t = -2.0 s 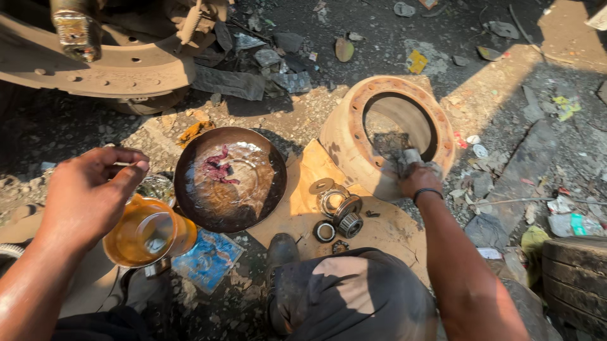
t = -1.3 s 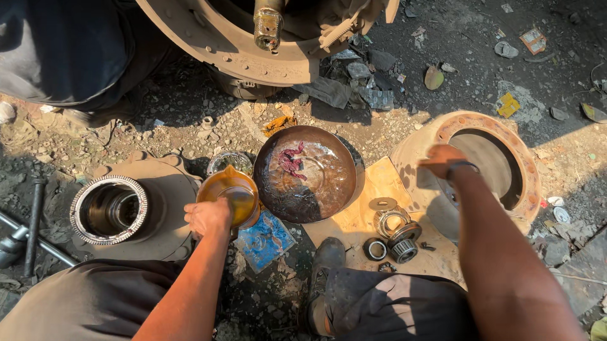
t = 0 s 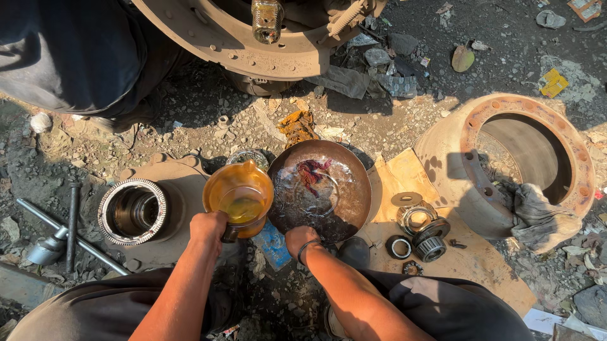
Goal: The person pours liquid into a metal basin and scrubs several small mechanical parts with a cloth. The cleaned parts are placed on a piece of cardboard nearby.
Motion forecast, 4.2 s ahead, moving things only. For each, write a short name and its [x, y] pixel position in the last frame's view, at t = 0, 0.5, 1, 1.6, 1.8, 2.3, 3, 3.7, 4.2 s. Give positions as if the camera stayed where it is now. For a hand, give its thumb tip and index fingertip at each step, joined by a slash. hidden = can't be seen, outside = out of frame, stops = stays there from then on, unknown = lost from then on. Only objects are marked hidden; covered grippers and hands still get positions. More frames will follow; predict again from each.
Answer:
amber plastic jug: [239, 198] [240, 177] [250, 186] [266, 200] [266, 201] [262, 201] [238, 203] [237, 200] [236, 197]
round metal basin: [319, 191] [309, 211] [300, 212] stops
left hand: [223, 215]/[223, 225] [216, 192]/[213, 196] [224, 186]/[215, 194] [247, 194]/[243, 195] [248, 191]/[245, 192] [268, 206]/[262, 192] [263, 208]/[251, 196] [274, 210]/[264, 197] [277, 209]/[265, 200]
right hand: [300, 247]/[302, 248] [284, 258]/[288, 260] [275, 239]/[281, 244] [301, 180]/[295, 190] [289, 189]/[289, 194] [303, 187]/[301, 185] [299, 197]/[292, 198] [298, 202]/[296, 197] [295, 203]/[291, 201]

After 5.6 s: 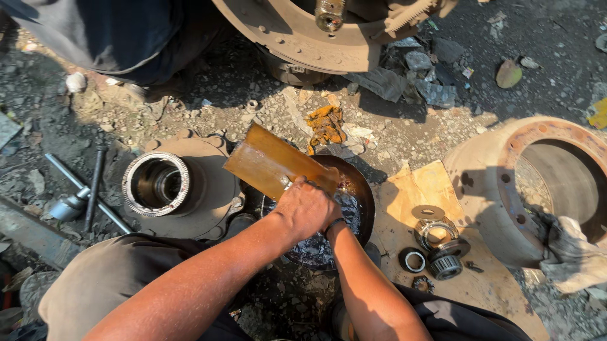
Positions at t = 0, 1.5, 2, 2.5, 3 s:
amber plastic jug: [280, 169] [4, 172] outside outside outside
left hand: [316, 218]/[317, 212] outside outside outside outside
right hand: [307, 201]/[304, 195] [333, 193]/[331, 196] [315, 207]/[320, 207] [311, 219]/[310, 219] [311, 213]/[309, 214]

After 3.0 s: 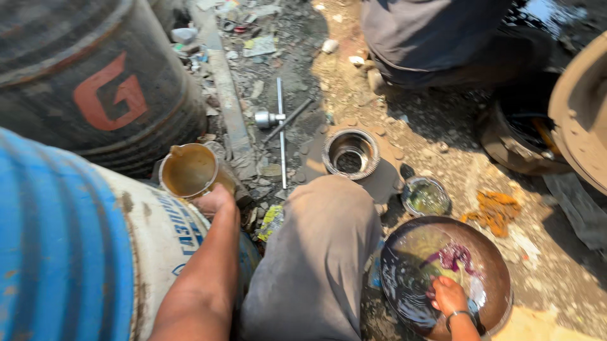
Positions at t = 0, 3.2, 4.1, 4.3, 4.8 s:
left hand: [211, 181]/[199, 197] [266, 187]/[264, 191] [259, 214]/[253, 211] [263, 213]/[255, 210] [267, 216]/[256, 209]

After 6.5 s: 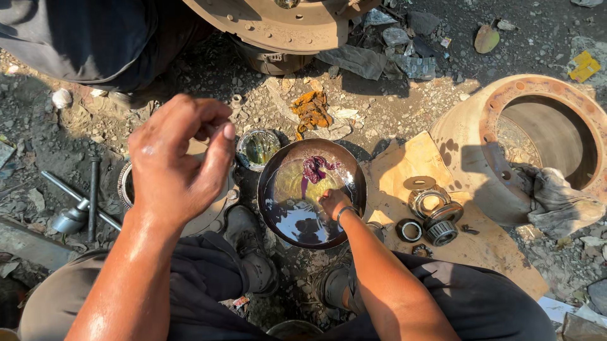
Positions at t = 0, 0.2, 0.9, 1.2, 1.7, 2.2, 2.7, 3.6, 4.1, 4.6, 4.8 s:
small purple cloth: [315, 170] [315, 170] [315, 170] [315, 170] [315, 170] [315, 170] [315, 170] [329, 176] [331, 180] [342, 189] [341, 202]
thick dark metal ring: [445, 214] [445, 214] [445, 214] [445, 214] [428, 210] [433, 211] [404, 186] [292, 206] [292, 202] [300, 212] [302, 216]
left hand: [226, 123]/[223, 121] [224, 109]/[222, 106] [298, 196]/[297, 196] [301, 189]/[298, 190] [304, 186]/[299, 185] [309, 185]/[306, 183] [341, 185]/[339, 167] [307, 188]/[305, 194] [307, 189]/[305, 193] [304, 185]/[307, 194] [298, 179]/[308, 188]
right hand: [317, 200]/[325, 203] [320, 200]/[326, 203] [336, 180]/[339, 174] [394, 156]/[402, 159] [439, 198]/[434, 192] [444, 198]/[442, 199] [429, 170]/[421, 168] [328, 190]/[326, 184] [334, 203]/[331, 182] [338, 199]/[336, 187] [338, 210]/[333, 201]

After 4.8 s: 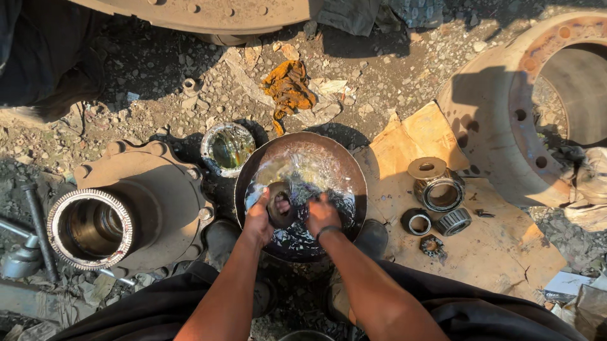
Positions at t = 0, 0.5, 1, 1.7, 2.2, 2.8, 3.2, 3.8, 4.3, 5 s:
small purple cloth: [320, 199] [279, 190] [306, 190] [283, 179] [301, 205] [301, 206] [300, 206] [309, 194] [266, 201] [302, 169]
thick dark metal ring: [280, 205] [275, 205] [277, 206] [277, 204] [279, 216] [252, 199] [263, 200] [264, 202] [257, 209] [291, 191]
left hand: [264, 187]/[278, 195] [272, 193]/[284, 197] [262, 187]/[279, 197] [262, 176]/[288, 179] [254, 183]/[275, 194] [265, 193]/[265, 200] [275, 206]/[271, 201] [268, 204]/[272, 201] [243, 179]/[270, 188] [285, 185]/[288, 186]
right hand: [316, 214]/[309, 203] [283, 193]/[284, 183] [311, 209]/[301, 190] [278, 188]/[280, 182] [306, 180]/[293, 187] [298, 193]/[300, 197] [305, 215]/[300, 202] [309, 211]/[308, 192] [269, 212]/[270, 202] [297, 174]/[305, 175]

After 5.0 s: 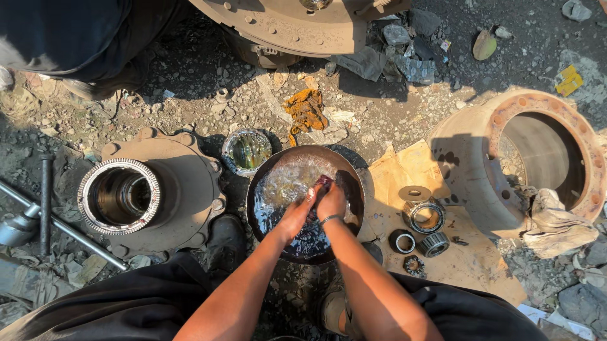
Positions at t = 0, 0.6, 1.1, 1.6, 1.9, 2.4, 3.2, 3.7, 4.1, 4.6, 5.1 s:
small purple cloth: [324, 183] [325, 194] [312, 189] [317, 205] [319, 213] [296, 213] [291, 199] [289, 199] [302, 218] [316, 207] [320, 208]
thick dark metal ring: [317, 196] [318, 209] [307, 206] [294, 216] [292, 218] [288, 219] [283, 221] [282, 223] [285, 219] [287, 213] [291, 213]
left hand: [311, 191]/[309, 196] [322, 205]/[318, 219] [304, 199]/[303, 222] [292, 208]/[296, 218] [287, 204]/[292, 220] [282, 203]/[284, 209] [275, 207]/[281, 207] [276, 210]/[279, 210] [274, 209]/[279, 213] [289, 210]/[281, 210] [295, 227]/[289, 216]
right hand: [320, 186]/[326, 189] [322, 195]/[322, 200] [315, 192]/[313, 192] [326, 221]/[330, 197] [321, 224]/[318, 216] [297, 223]/[299, 208] [295, 216]/[289, 200] [295, 222]/[285, 198] [299, 239]/[298, 214] [317, 222]/[323, 202] [321, 231]/[318, 215]

